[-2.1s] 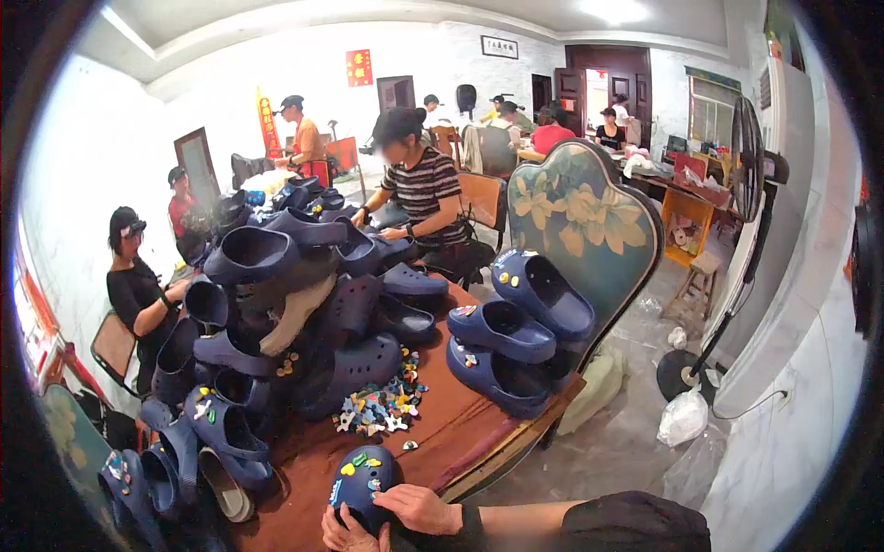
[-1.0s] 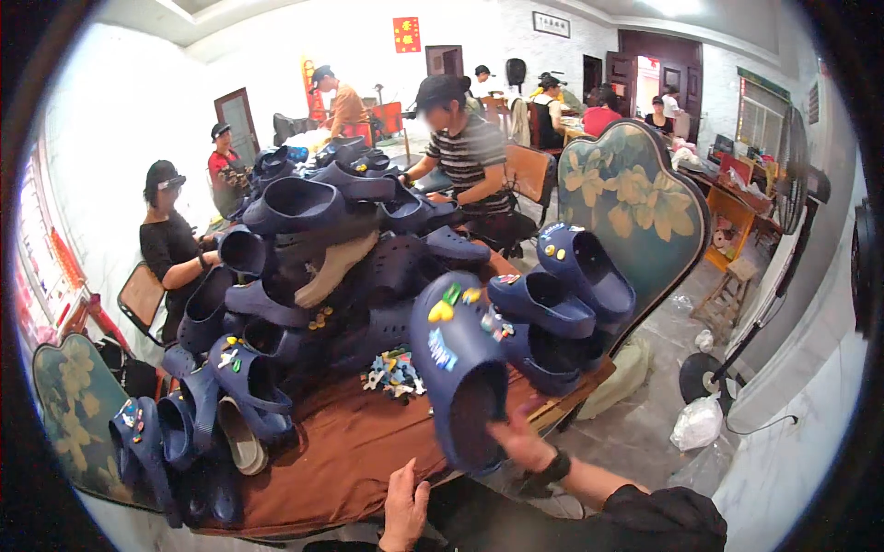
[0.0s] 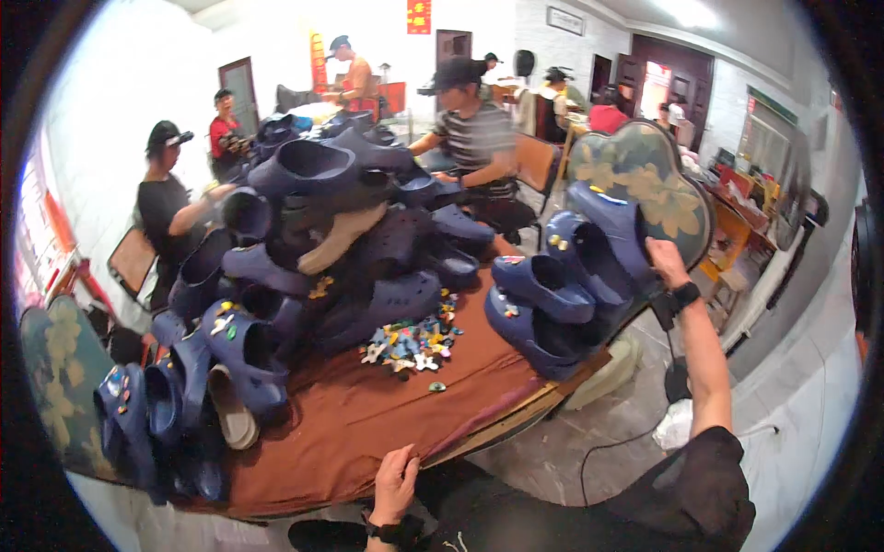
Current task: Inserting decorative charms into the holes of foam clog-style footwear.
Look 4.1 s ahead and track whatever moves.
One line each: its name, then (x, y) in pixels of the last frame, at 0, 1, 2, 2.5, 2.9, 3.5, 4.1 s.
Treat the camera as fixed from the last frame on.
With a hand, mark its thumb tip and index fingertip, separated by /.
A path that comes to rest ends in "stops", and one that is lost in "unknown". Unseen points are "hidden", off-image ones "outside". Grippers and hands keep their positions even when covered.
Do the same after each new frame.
navy clog with red charm: (309, 168) (309, 168) (309, 168) (332, 283) (387, 464) (367, 439) (367, 444)
green leaf-shaped charm: (437, 386) (437, 386) (437, 386) (437, 386) (437, 386) (444, 386) (360, 406)
left hand: (417, 461)/(412, 446) (258, 417)/(229, 402) (350, 209)/(330, 166) (338, 380)/(321, 364) (360, 541)/(361, 534) (328, 499)/(321, 472) (392, 452)/(342, 428)
right hand: (648, 241)/(649, 253) (488, 404)/(488, 402) (479, 413)/(478, 408) (484, 410)/(483, 404) (472, 401)/(471, 394) (447, 390)/(447, 379) (375, 409)/(368, 401)

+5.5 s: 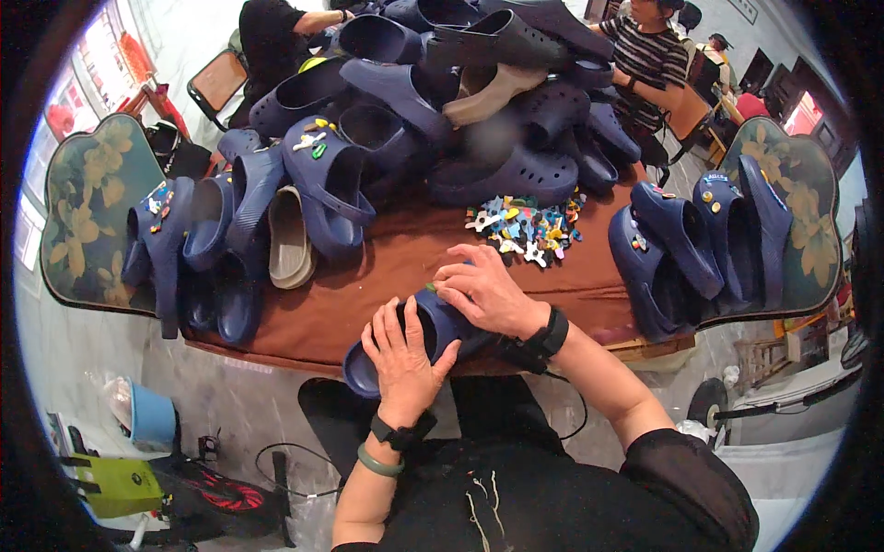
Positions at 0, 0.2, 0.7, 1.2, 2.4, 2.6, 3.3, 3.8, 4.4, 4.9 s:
navy clog with red charm: (431, 328) (433, 321) (442, 315) (438, 318) (425, 317) stops
green leaf-shaped charm: (432, 287) (430, 289) (436, 283) (435, 283) (416, 279) stops
white dog charm with blue hat: hidden hidden hidden (517, 262) (445, 319) stops
left hand: (452, 345)/(408, 298) (454, 345)/(411, 302) (448, 342)/(406, 298) (445, 341)/(403, 299) (434, 342)/(428, 342) (438, 336)/(431, 336) (436, 336)/(427, 334) (431, 331)/(412, 299) (435, 337)/(418, 303) (439, 336)/(422, 300)
right hand: (445, 295)/(438, 285) (445, 299)/(437, 292) (520, 252)/(512, 245) (529, 272)/(523, 268) (460, 355)/(455, 333) (472, 345)/(460, 324) (466, 322)/(458, 311) (470, 338)/(457, 319) (461, 335)/(457, 320) (462, 336)/(449, 324)

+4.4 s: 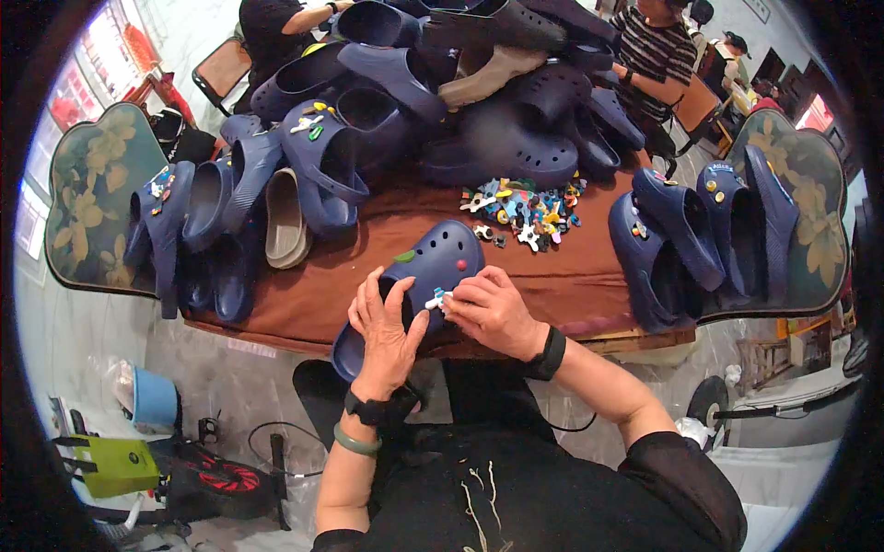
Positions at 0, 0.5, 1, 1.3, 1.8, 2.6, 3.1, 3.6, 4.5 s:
navy clog with red charm: (416, 290) (414, 291) (422, 294) (421, 291) (418, 290) (422, 293) (410, 300) (403, 301) (424, 307)
green leaf-shaped charm: (405, 257) (404, 256) (413, 261) (412, 259) (401, 258) (414, 261) (413, 270) (415, 266) (414, 277)
white dog charm with blue hat: (439, 298) (438, 299) (450, 308) (445, 310) (440, 302) (443, 322) (436, 318) (438, 312) (446, 328)
left hand: (424, 318)/(409, 283) (429, 317)/(412, 280) (433, 334)/(417, 291) (433, 333)/(417, 290) (427, 327)/(403, 288) (427, 310)/(433, 316) (445, 325)/(444, 316) (447, 316)/(425, 313) (439, 348)/(415, 292)
right hand: (451, 317)/(447, 302) (453, 318)/(439, 306) (455, 314)/(462, 290) (445, 312)/(470, 244) (446, 306)/(472, 260) (455, 331)/(458, 327) (452, 316)/(453, 312) (454, 335)/(446, 309) (531, 298)/(533, 297)

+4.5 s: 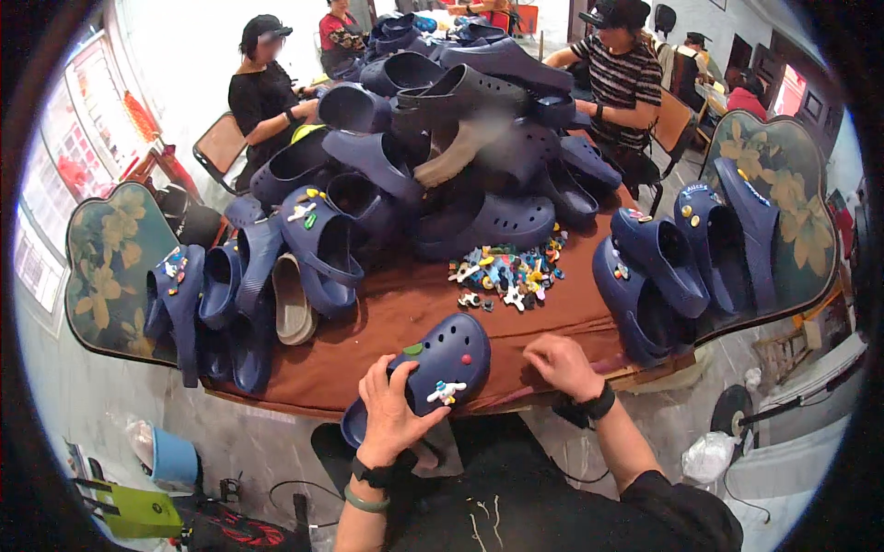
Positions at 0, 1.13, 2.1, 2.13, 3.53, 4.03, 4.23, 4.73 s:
right hand: (526, 356)/(528, 354) (447, 333)/(450, 330) (448, 339)/(454, 333) (449, 341)/(454, 333) (484, 346)/(458, 339) (485, 347)/(454, 345) (481, 348)/(449, 340) (446, 342)/(451, 327)

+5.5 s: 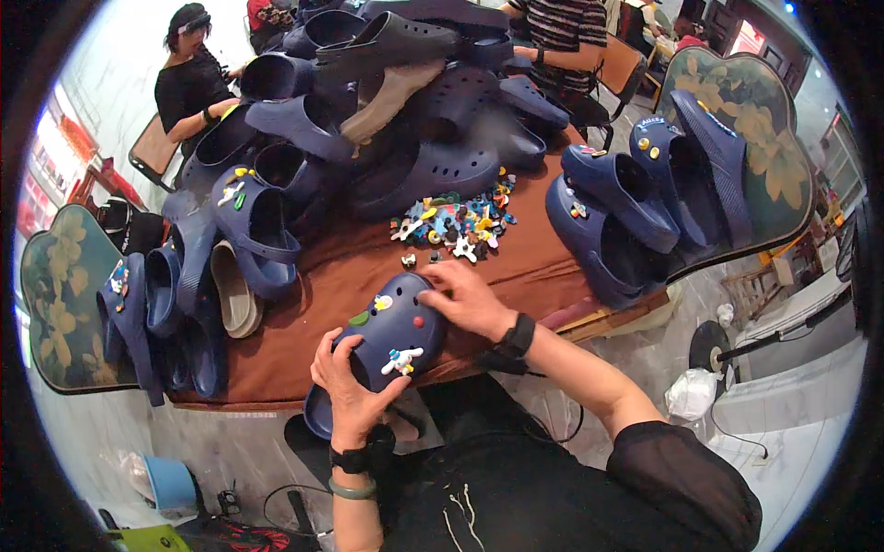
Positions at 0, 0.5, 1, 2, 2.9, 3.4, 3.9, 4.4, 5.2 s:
right hand: (427, 293)/(427, 279) (465, 258)/(466, 243) (489, 245)/(491, 230) (402, 290)/(410, 291) (404, 290)/(401, 274) (398, 286)/(398, 273) (397, 288)/(398, 274) (497, 262)/(499, 260) (479, 264)/(473, 263)

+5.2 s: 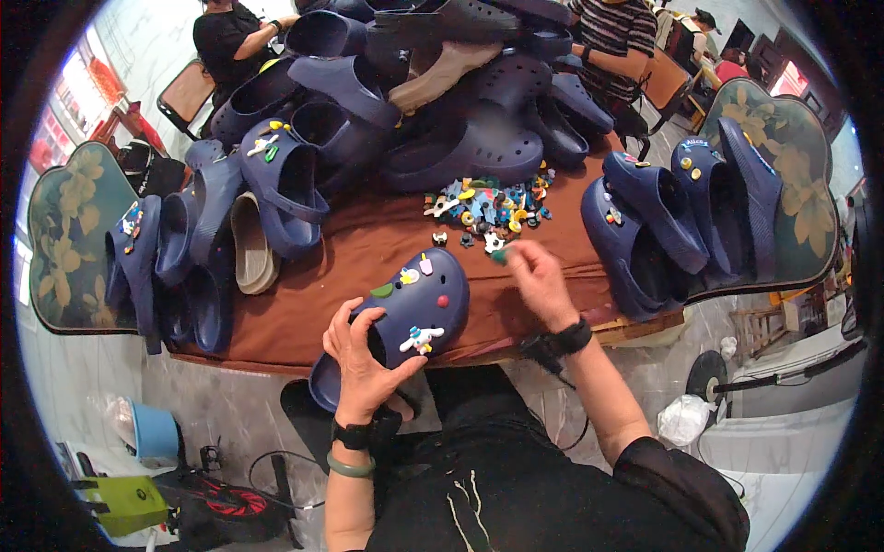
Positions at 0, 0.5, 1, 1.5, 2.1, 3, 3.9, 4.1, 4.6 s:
navy clog with red charm: (401, 320) (398, 320) (399, 320) (404, 316) (410, 311) (443, 292) (328, 268) (331, 276) (344, 267)
green leaf-shaped charm: (383, 290) (385, 288) (390, 288) (391, 285) (392, 281) (421, 248) hidden hidden hidden
white dog charm with blue hat: (421, 338) (424, 337) (429, 337) (430, 333) (431, 330) (473, 288) (313, 250) (313, 255) (331, 242)
yellow and white charm: (409, 276) (411, 274) (414, 274) (416, 270) (418, 266) (446, 227) hidden hidden hidden
pink popsicle charm: (425, 265) (427, 264) (429, 264) (432, 261) (435, 256) (461, 213) hidden hidden hidden
dark green round charm: (499, 255) (445, 278) (450, 279) (452, 280) (450, 270) (481, 223) (313, 198) (320, 196) (337, 192)
right hand: (509, 253)/(503, 252) (452, 271)/(457, 267) (456, 278)/(454, 265) (443, 277)/(445, 259) (458, 268)/(460, 250) (464, 351)/(507, 290) (534, 180)/(529, 157) (514, 171)/(511, 150) (511, 212)/(510, 207)

